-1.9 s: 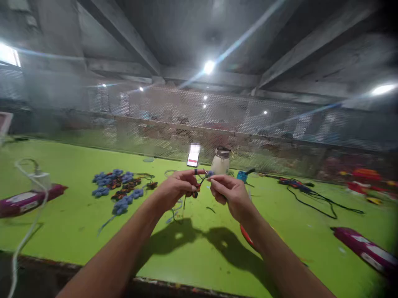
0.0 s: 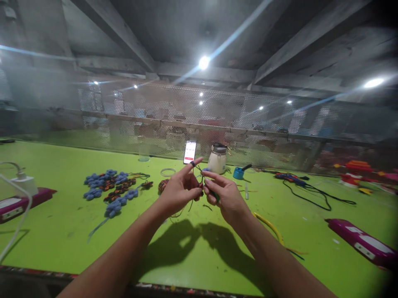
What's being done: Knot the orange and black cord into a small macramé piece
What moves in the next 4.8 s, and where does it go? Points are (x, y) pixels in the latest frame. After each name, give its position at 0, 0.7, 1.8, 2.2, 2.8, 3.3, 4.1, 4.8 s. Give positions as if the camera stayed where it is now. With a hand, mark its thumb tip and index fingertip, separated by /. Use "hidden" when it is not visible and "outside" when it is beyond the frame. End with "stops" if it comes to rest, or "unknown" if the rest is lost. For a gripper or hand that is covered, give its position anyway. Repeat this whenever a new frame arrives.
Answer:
orange and black knotted cord piece: (200, 191) (186, 186) (179, 183) (191, 192) (198, 193) (198, 193) (201, 186) (201, 200)
green-handled crochet hook: (208, 190) (207, 178) (204, 185) (209, 175) (205, 176) (206, 184) (211, 177) (209, 193)
left hand: (204, 190)/(201, 158) (186, 186)/(195, 158) (179, 179)/(186, 167) (191, 192)/(192, 185) (201, 194)/(189, 150) (205, 193)/(188, 153) (201, 189)/(191, 154) (201, 200)/(199, 166)
right hand: (206, 180)/(201, 173) (209, 183)/(203, 178) (205, 190)/(199, 187) (215, 179)/(211, 177) (210, 183)/(203, 175) (207, 184)/(199, 178) (213, 180)/(206, 175) (213, 196)/(204, 195)

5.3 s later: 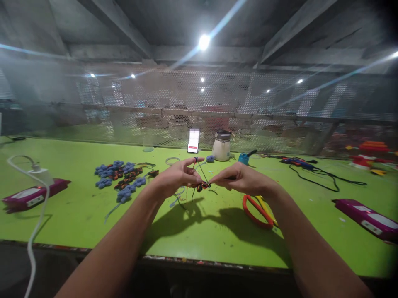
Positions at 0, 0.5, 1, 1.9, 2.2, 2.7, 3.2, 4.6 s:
orange and black knotted cord piece: (201, 187) (201, 185) (198, 185) (198, 184) (198, 182) (199, 182) (199, 183) (200, 171)
green-handled crochet hook: (214, 182) (217, 179) (214, 181) (212, 181) (210, 179) (210, 179) (210, 180) (205, 180)
left hand: (201, 182)/(203, 160) (202, 180)/(204, 161) (201, 180)/(202, 162) (202, 180)/(200, 162) (200, 179)/(198, 161) (200, 178)/(198, 160) (200, 178)/(197, 160) (203, 170)/(188, 147)
right hand: (220, 185)/(209, 185) (219, 183)/(210, 182) (217, 183)/(207, 184) (217, 182)/(205, 182) (218, 181)/(205, 181) (218, 182)/(204, 180) (219, 182)/(206, 180) (201, 171)/(198, 169)

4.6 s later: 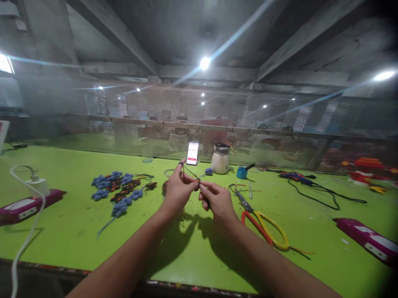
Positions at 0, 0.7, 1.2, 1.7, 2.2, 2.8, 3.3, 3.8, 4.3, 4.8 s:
orange and black knotted cord piece: (198, 185) (192, 185) (194, 185) (196, 184) (196, 189) (192, 189) stops
green-handled crochet hook: (203, 195) (200, 182) (206, 185) (206, 184) (205, 187) (206, 187) (210, 189) stops
left hand: (201, 184)/(187, 161) (196, 181)/(187, 162) (196, 183)/(194, 164) (200, 181)/(190, 160) (197, 190)/(194, 162) (191, 192)/(196, 158) (191, 193)/(198, 159) (192, 193)/(199, 161) stops
right hand: (200, 185)/(197, 183) (213, 188)/(197, 179) (208, 190)/(197, 184) (204, 186)/(197, 182) (205, 189)/(208, 190) (207, 190)/(209, 190) (211, 192)/(211, 193) (210, 191)/(212, 193) (214, 193)/(216, 195) (213, 190)/(214, 194)

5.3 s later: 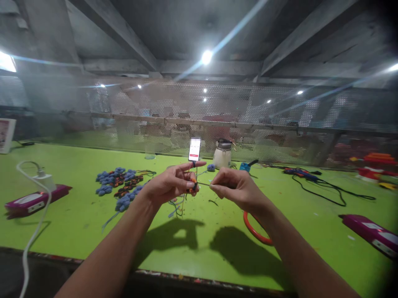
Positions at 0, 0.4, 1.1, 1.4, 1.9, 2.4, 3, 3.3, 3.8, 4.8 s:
orange and black knotted cord piece: (194, 186) (201, 179) (202, 184) (204, 184) (205, 186) (207, 187) (205, 188) (204, 187) (202, 187) (198, 186)
green-handled crochet hook: (211, 185) (208, 175) (213, 180) (213, 180) (215, 181) (216, 182) (213, 185) (213, 183) (210, 182) (206, 185)
left hand: (194, 187)/(204, 162) (205, 183)/(203, 158) (201, 181)/(204, 163) (202, 184)/(207, 161) (203, 187)/(209, 160) (205, 190)/(210, 162) (203, 193)/(211, 166) (201, 190)/(207, 166) (203, 182)/(207, 167) (201, 187)/(196, 155)
right hand: (212, 188)/(215, 190) (206, 179)/(209, 179) (207, 186)/(206, 185) (208, 187)/(208, 186) (214, 191)/(210, 189) (214, 192)/(214, 187) (212, 194)/(213, 187) (214, 187)/(211, 184) (209, 185)/(202, 179) (205, 189)/(198, 182)

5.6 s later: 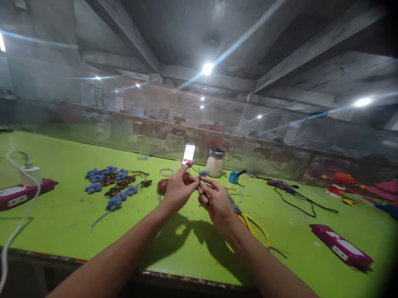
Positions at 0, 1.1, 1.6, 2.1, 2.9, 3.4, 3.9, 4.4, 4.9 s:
orange and black knotted cord piece: (197, 184) (191, 185) (192, 184) (191, 185) (189, 183) (189, 183) (188, 185) (187, 186) (190, 187)
left hand: (199, 182)/(196, 162) (195, 185)/(194, 166) (195, 185)/(193, 164) (194, 186)/(192, 166) (191, 183)/(192, 165) (191, 180)/(191, 163) (190, 184)/(191, 167) (190, 185)/(194, 169) (196, 186)/(199, 177)
right hand: (200, 183)/(199, 179) (199, 186)/(195, 183) (197, 186)/(195, 185) (198, 185)/(196, 187) (201, 185)/(200, 188) (203, 186)/(201, 189) (204, 187)/(202, 191) (204, 189)/(203, 194) (201, 185)/(201, 190)

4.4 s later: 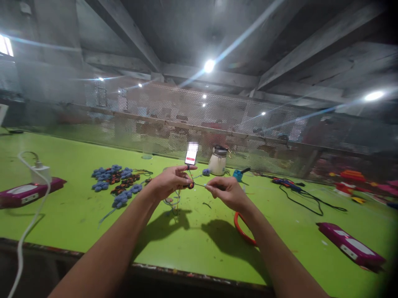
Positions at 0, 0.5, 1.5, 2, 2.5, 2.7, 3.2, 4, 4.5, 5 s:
orange and black knotted cord piece: (190, 184) (194, 185) (195, 178) (192, 176) (191, 178) (192, 179) (195, 181) (198, 186) stops
left hand: (194, 183)/(198, 168) (199, 185)/(202, 175) (197, 177)/(198, 161) (194, 175)/(196, 161) (194, 176)/(198, 165) (196, 178)/(200, 170) (198, 182)/(201, 170) (201, 187)/(203, 173) stops
right hand: (207, 187)/(206, 192) (205, 184)/(204, 188) (207, 180)/(205, 183) (208, 182)/(206, 185) (206, 183)/(205, 187) (205, 180)/(205, 185) (204, 181)/(200, 178) (200, 184)/(197, 183) (199, 183)/(201, 186) (200, 184)/(204, 189)

